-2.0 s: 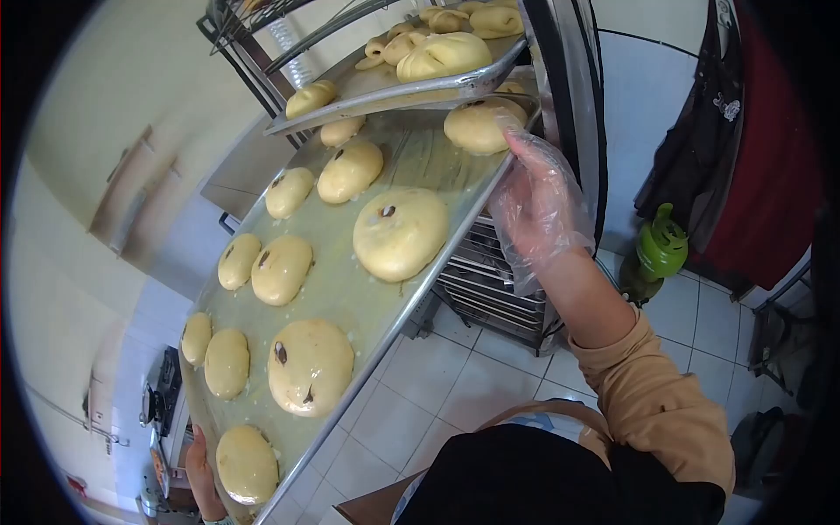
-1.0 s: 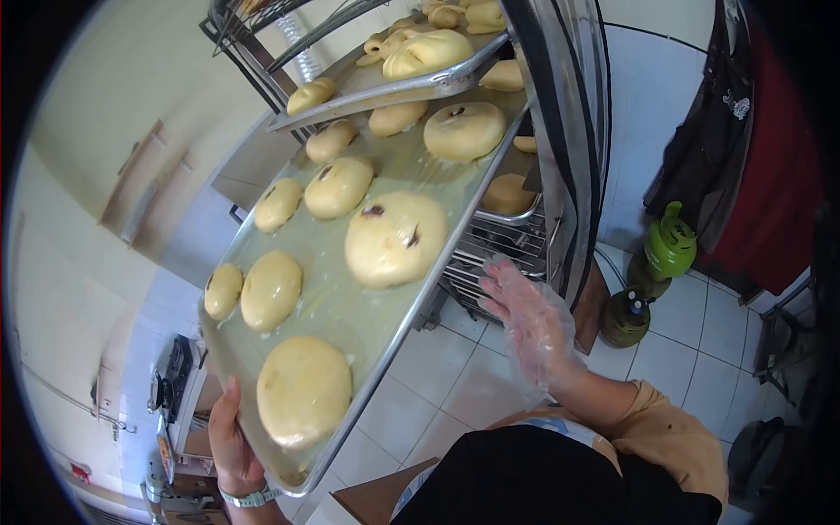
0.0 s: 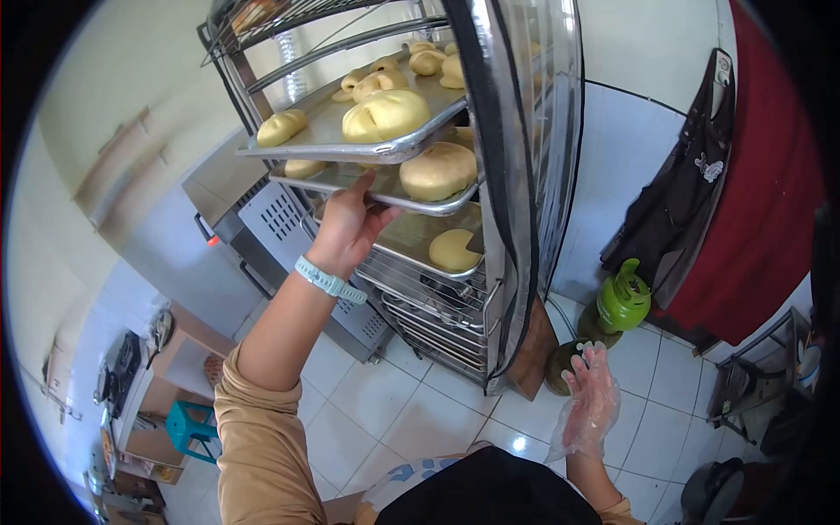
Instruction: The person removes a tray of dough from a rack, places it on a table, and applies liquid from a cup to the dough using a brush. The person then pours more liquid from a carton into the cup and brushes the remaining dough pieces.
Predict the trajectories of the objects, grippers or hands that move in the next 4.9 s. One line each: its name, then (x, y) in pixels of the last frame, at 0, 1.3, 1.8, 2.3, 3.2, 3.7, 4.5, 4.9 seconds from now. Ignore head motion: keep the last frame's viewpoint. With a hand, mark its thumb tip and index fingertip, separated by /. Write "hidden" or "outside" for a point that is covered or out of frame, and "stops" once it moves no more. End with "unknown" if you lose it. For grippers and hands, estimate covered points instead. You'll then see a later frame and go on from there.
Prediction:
metal tray of assorted shaped dough: hidden hidden outside outside outside outside outside (273, 498)
left hand: (370, 166)/(382, 167) outside outside outside outside outside (316, 496)/(324, 483) (302, 501)/(309, 499)
right hand: (599, 368)/(599, 345) (298, 346)/(292, 352) (233, 390)/(232, 395) (212, 394)/(211, 399) (224, 412)/(229, 417) (282, 513)/(297, 506) (277, 494)/(290, 483) (240, 441)/(250, 432)

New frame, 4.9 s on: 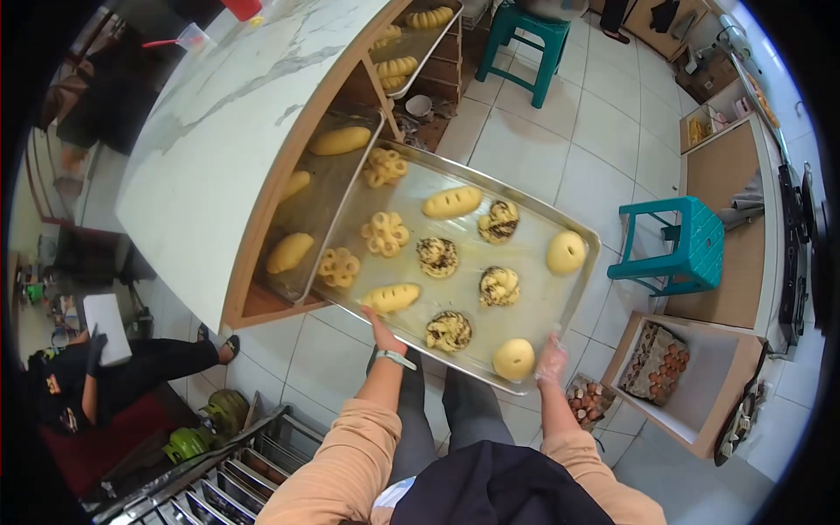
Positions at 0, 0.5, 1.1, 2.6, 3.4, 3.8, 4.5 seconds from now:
metal tray of assorted shaped dough: (440, 259) (596, 326) (407, 239) (231, 147) (246, 141) stops
small clear plastic cup: (192, 38) (192, 38) (192, 38) (192, 38) (169, 27) (133, 140) (150, 170)
red silicone pastry brush: (165, 43) (165, 43) (165, 43) (165, 43) (150, 47) (64, 189) (129, 243)
left hand: (359, 303)/(382, 292) (510, 380)/(519, 370) (309, 378)/(332, 353) (110, 117)/(121, 108) (168, 35)/(171, 14) (127, 159)/(130, 116) (150, 191)/(147, 142)
right hand: (552, 328)/(543, 345) (681, 426)/(666, 433) (658, 332)/(632, 336) (284, 143)/(333, 143) (60, 174)/(60, 155) (81, 180)/(74, 160) (105, 253)/(138, 244)

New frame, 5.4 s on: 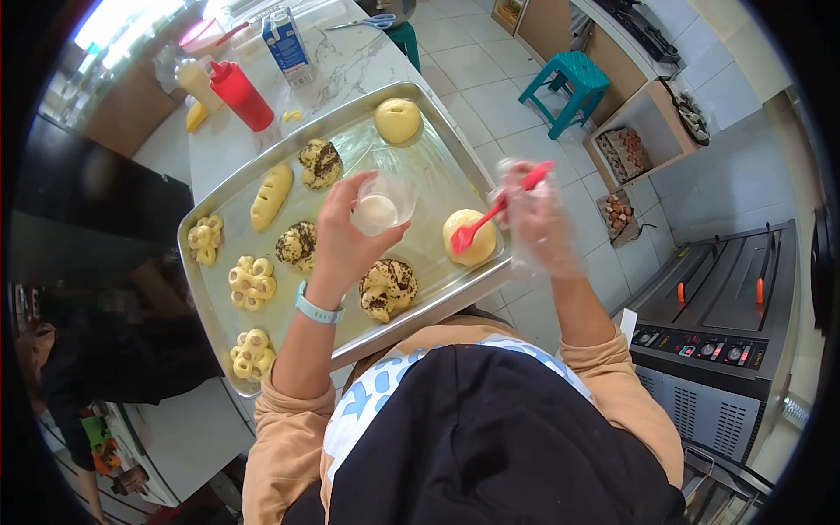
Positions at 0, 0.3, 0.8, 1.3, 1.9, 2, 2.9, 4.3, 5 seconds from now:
small clear plastic cup: (382, 205) (391, 183) (439, 196) (386, 208) (397, 228) (401, 227) (432, 217) (451, 170) (351, 138)
red silicone pastry brush: (500, 206) (508, 179) (491, 186) (551, 212) (549, 237) (555, 224) (553, 229) (508, 149) (445, 69)
left hand: (402, 220)/(375, 170) (409, 207)/(392, 150) (447, 220)/(438, 165) (405, 229)/(380, 179) (420, 245)/(383, 201) (426, 246)/(388, 201) (455, 232)/(416, 192) (458, 191)/(433, 142) (379, 149)/(334, 125)
right hand: (510, 172)/(512, 168) (519, 151)/(522, 149) (503, 172)/(507, 160) (579, 196)/(579, 191) (556, 235)/(557, 225) (564, 218)/(566, 206) (554, 230)/(558, 226) (497, 139)/(494, 130) (453, 52)/(451, 54)

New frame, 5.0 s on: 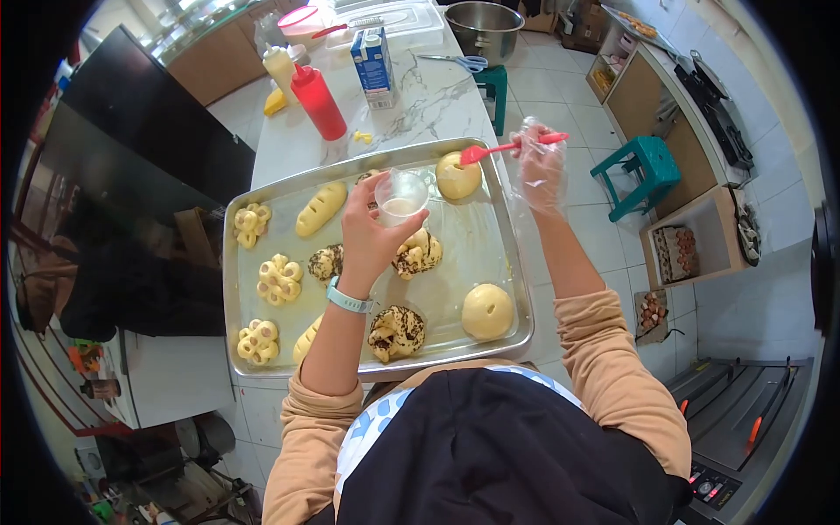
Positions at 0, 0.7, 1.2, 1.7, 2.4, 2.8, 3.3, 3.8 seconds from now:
small clear plastic cup: (400, 196) (400, 206) (425, 201) (409, 178) (389, 190) (387, 198) (390, 206) (371, 219)
red silicone pastry brush: (512, 146) (478, 172) (508, 172) (508, 139) (490, 133) (498, 143) (509, 153) (498, 166)
left hand: (425, 211)/(390, 173) (424, 220)/(389, 183) (442, 214)/(417, 172) (430, 189)/(398, 151) (416, 203)/(378, 161) (411, 211)/(377, 176) (413, 221)/(379, 182) (398, 233)/(361, 195)
right hand: (527, 126)/(525, 126) (490, 164)/(490, 163) (533, 141)/(526, 141) (534, 117)/(529, 120) (494, 111)/(500, 115) (510, 130)/(520, 132) (516, 148)/(527, 146) (495, 154)/(504, 158)

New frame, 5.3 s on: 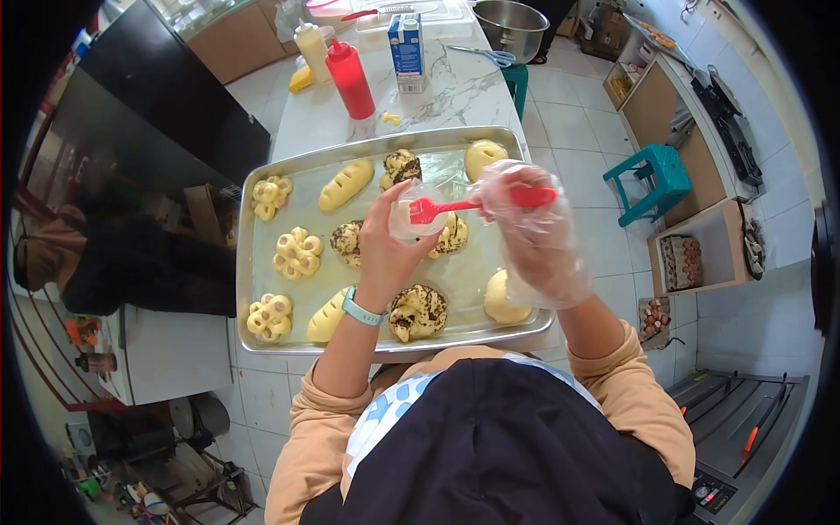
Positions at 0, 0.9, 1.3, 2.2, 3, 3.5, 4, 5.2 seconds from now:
small clear plastic cup: (419, 213) (354, 221) (360, 225) (424, 228) (371, 224) (376, 225) (418, 223) (372, 224)
red silicone pastry brush: (480, 203) (492, 201) (517, 221) (477, 218) (507, 225) (521, 215) (465, 211) (507, 203)
left hand: (438, 227)/(407, 179) (383, 229)/(343, 197) (388, 235)/(348, 202) (441, 241)/(411, 198) (395, 233)/(358, 202) (403, 232)/(365, 199) (435, 237)/(404, 191) (393, 232)/(356, 200)
right hand: (493, 194)/(495, 181) (516, 180)/(518, 177) (539, 201)/(539, 199) (497, 193)/(493, 192) (534, 207)/(530, 204) (543, 198)/(541, 197) (481, 189)/(480, 186) (529, 185)/(529, 184)

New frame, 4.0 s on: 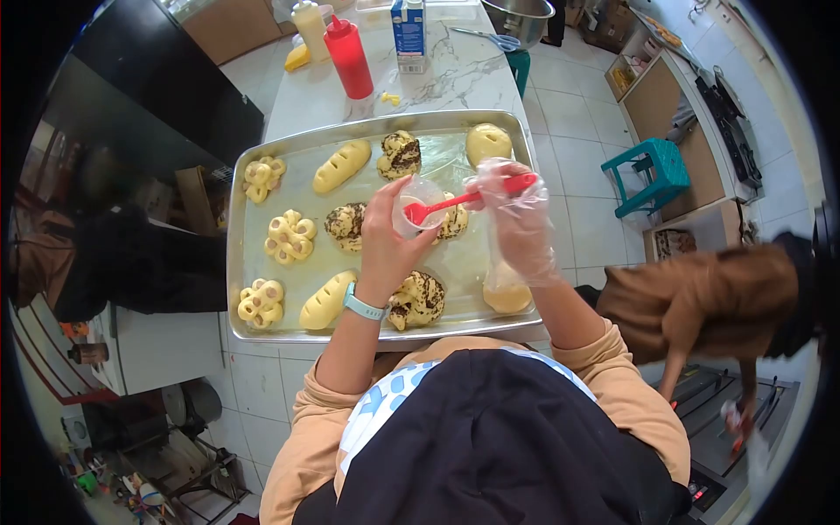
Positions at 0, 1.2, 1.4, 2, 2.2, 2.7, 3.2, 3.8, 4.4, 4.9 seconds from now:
small clear plastic cup: (419, 207) (369, 208) (376, 207) (413, 208) (378, 206) (368, 208) (371, 211) (396, 209) (358, 208) (352, 215)
red silicone pastry brush: (470, 197) (511, 190) (503, 203) (469, 202) (496, 202) (514, 220) (516, 216) (485, 181) (471, 181) (463, 161)
left hand: (436, 223)/(405, 174) (392, 217)/(353, 182) (400, 218)/(362, 181) (429, 222)/(401, 177) (398, 217)/(364, 180) (393, 218)/(354, 184) (397, 220)/(359, 185) (419, 220)/(385, 180) (381, 217)/(343, 183) (377, 224)/(337, 189)
right hand: (488, 175)/(487, 172) (535, 172)/(534, 172) (529, 189)/(524, 187) (495, 180)/(492, 181) (534, 183)/(525, 184) (544, 204)/(541, 202) (537, 201)/(535, 207) (524, 154)/(520, 150) (491, 147)/(490, 151) (475, 128)/(477, 135)

